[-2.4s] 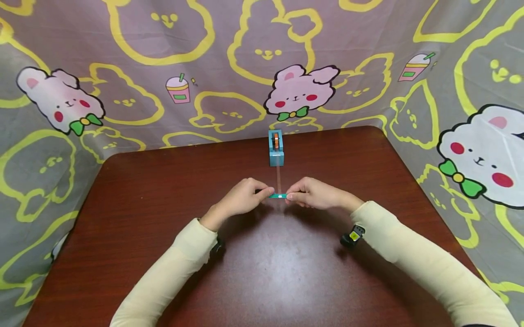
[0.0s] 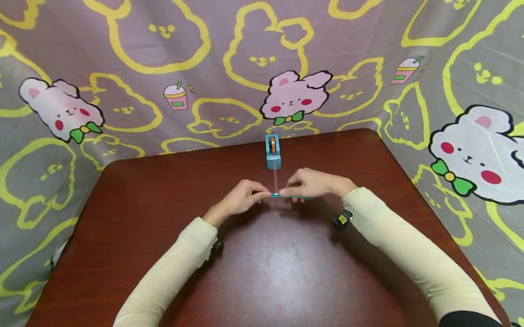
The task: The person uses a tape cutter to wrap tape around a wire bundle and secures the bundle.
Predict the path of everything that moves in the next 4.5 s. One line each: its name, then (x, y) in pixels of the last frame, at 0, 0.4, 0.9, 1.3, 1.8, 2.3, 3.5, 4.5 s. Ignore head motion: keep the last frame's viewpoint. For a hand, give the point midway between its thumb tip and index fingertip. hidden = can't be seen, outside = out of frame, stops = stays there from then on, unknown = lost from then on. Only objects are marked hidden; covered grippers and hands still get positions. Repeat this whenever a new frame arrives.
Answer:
teal wire bundle: (285, 195) (286, 194) (287, 193) (288, 193) (276, 187) (264, 187) (284, 184) (287, 186)
left hand: (270, 197) (269, 195) (269, 195) (269, 194) (266, 185) (264, 187) (267, 190) (269, 187)
right hand: (284, 197) (285, 187) (287, 197) (288, 197) (286, 193) (285, 191) (289, 168) (284, 188)

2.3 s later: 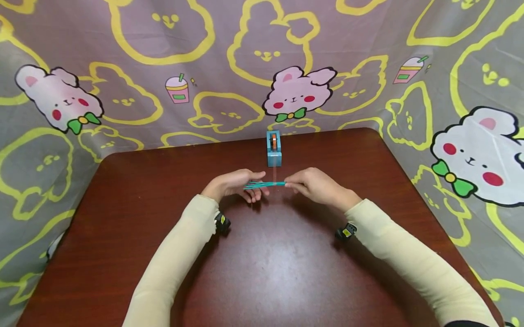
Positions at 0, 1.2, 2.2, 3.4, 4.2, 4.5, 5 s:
teal wire bundle: (265, 184) (285, 181) (288, 183) (268, 181) (271, 179) (276, 178) (286, 175)
right hand: (286, 188) (291, 165) (285, 185) (285, 184) (286, 183) (284, 179) (285, 166)

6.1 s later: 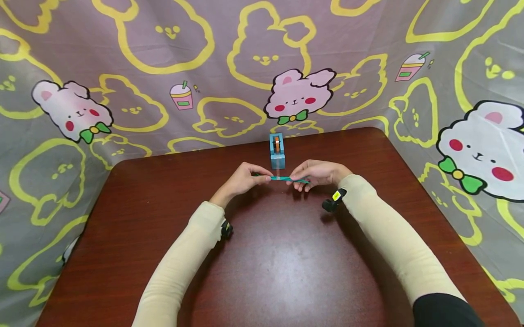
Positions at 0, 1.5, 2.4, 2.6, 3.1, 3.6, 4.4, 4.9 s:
teal wire bundle: (288, 179) (276, 177) (287, 174) (290, 173) (288, 175) (289, 175) (282, 172) (274, 173)
right hand: (290, 181) (291, 178) (289, 167) (288, 163) (288, 173) (289, 177) (290, 173) (291, 172)

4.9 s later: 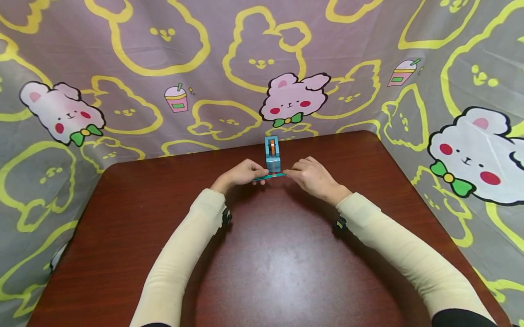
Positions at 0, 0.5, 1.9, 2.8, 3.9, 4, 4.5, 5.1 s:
teal wire bundle: (269, 176) (274, 175) (283, 175) (273, 171) stops
right hand: (286, 175) (285, 177) (281, 175) (282, 173) (276, 170) stops

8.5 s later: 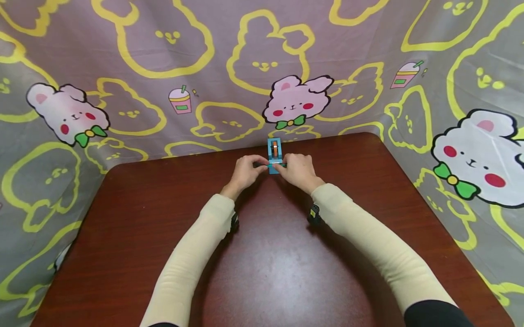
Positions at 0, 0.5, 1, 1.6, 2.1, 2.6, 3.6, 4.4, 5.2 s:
teal wire bundle: (278, 164) (279, 165) (281, 164) (283, 163) (284, 166) (283, 168) (280, 174) (275, 177) (292, 198)
left hand: (268, 164) (268, 163) (272, 156) (275, 157) (275, 157) (272, 158) (266, 178) (267, 179) (267, 192)
right hand: (278, 166) (278, 169) (278, 169) (281, 168) (279, 169) (278, 171) (281, 175) (277, 179) (281, 201)

